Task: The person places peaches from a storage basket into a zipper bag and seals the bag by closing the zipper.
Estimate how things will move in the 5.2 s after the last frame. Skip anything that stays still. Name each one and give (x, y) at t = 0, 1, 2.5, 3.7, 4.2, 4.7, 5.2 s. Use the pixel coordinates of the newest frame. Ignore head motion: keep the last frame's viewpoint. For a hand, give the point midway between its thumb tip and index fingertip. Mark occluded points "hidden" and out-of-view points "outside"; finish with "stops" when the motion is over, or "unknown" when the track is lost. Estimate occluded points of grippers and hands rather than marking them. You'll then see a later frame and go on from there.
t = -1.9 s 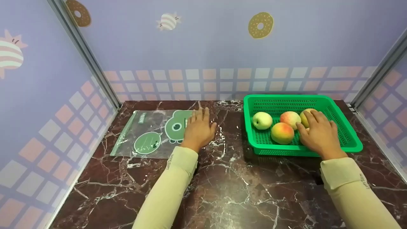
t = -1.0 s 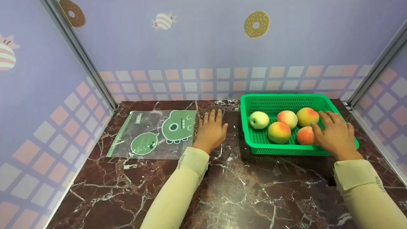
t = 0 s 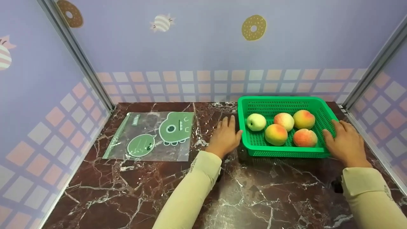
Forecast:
green plastic basket of peaches: (293, 126) (293, 126) (291, 125) (280, 126) (271, 127) (263, 126) (261, 127)
left hand: (235, 120) (245, 124) (243, 126) (232, 127) (222, 128) (215, 128) (212, 128)
right hand: (326, 121) (335, 128) (340, 130) (329, 133) (319, 133) (311, 133) (308, 133)

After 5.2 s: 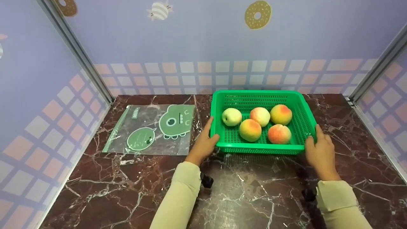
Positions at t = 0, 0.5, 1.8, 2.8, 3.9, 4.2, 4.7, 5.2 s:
left hand: (213, 122) (213, 122) (203, 121) (180, 121) (166, 124) (166, 126) (168, 132) (167, 133)

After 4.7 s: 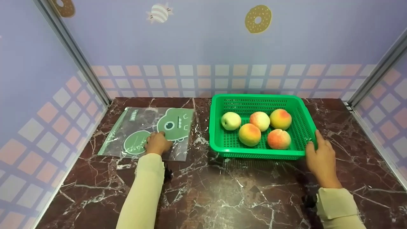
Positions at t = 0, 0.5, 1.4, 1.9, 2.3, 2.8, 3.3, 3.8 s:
left hand: (167, 135) (165, 137) (162, 142) (159, 145) (160, 142) (163, 131) (162, 127) (165, 134)

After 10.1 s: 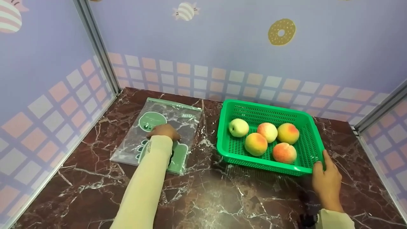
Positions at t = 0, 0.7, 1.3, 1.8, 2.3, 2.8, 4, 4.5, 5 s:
left hand: (172, 132) (171, 133) (170, 135) (169, 132) (167, 133) (166, 135) (165, 137) stops

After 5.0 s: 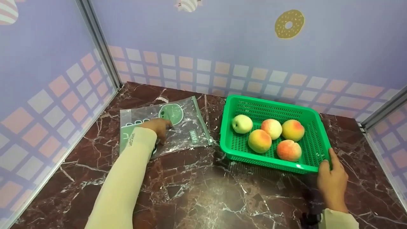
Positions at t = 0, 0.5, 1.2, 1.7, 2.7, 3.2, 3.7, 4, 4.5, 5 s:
left hand: (166, 133) (169, 121) (171, 125) (171, 125) (168, 125) (168, 124) (168, 124) (168, 125) (168, 125) (175, 125)

